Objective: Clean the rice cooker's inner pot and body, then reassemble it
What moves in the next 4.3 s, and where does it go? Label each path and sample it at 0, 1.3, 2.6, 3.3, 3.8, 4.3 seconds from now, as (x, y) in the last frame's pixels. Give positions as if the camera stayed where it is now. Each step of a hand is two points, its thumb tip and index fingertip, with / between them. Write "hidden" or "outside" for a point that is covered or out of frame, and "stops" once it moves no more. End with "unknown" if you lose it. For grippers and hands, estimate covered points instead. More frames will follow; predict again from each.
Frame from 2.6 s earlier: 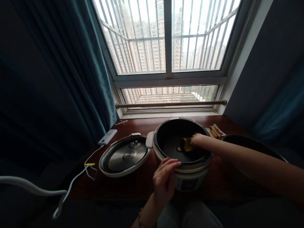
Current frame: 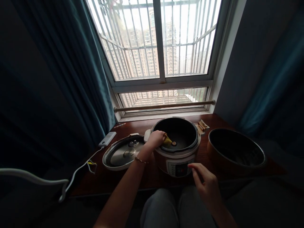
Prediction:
yellow and black cleaning cloth: (167, 141) (182, 145) (186, 125) (197, 162) (201, 166) (201, 166)
copper and white rice cooker body: (176, 147) (173, 144) (172, 134) stops
left hand: (165, 134)/(165, 136) (176, 166)/(153, 150) (157, 167)/(148, 158) (152, 183)/(152, 176) (153, 182)/(152, 176) (201, 155)/(202, 152)
right hand: (194, 170)/(188, 167) (180, 152)/(183, 145) (199, 122)/(194, 124) (203, 162)/(203, 162) (217, 173)/(217, 174) (292, 158)/(277, 156)

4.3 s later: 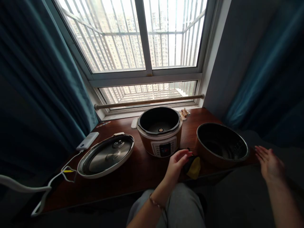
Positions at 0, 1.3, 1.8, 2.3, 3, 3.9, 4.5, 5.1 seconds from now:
copper inner pot with black lining: (221, 146) (227, 146) (236, 117) (164, 100) (156, 112) (157, 118) stops
left hand: (187, 155)/(189, 151) (191, 140)/(198, 139) (172, 111)/(188, 105) (102, 98)/(125, 91) (109, 113)/(126, 108) (118, 122)/(130, 117) (120, 125)/(132, 121) (121, 126)/(134, 122)
right hand: (270, 150)/(258, 148) (257, 141)/(258, 137) unknown

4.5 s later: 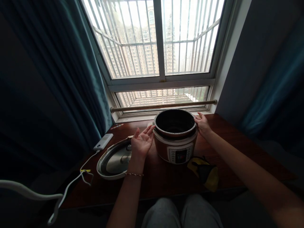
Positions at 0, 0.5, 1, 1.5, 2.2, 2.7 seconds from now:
left hand: (141, 128)/(151, 124) (141, 128)/(152, 125) (141, 128)/(153, 126) (148, 129)/(149, 126) (154, 134)/(151, 127) (155, 149)/(152, 138)
right hand: (193, 119)/(197, 113) (193, 120)/(196, 114) (193, 121)/(195, 115) (200, 115)/(201, 112) (206, 117)/(200, 118) (215, 130)/(207, 128)

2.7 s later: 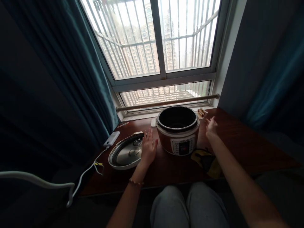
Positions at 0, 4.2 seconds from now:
right hand: (216, 121)/(207, 120) (188, 109)/(182, 112)

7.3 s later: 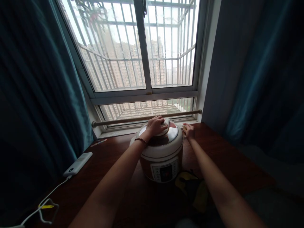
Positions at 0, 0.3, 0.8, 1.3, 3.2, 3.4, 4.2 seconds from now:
left hand: (167, 125)/(164, 124) (168, 125)/(164, 124) (168, 126)/(165, 125) (168, 128)/(165, 124) (132, 131)/(137, 136) (132, 131)/(137, 137) (164, 192)/(165, 189)
right hand: (187, 125)/(183, 125) (187, 125)/(183, 124) (187, 125)/(183, 125) (187, 125)/(183, 125) (187, 122)/(178, 127) (185, 122)/(178, 126) (203, 182)/(205, 172)

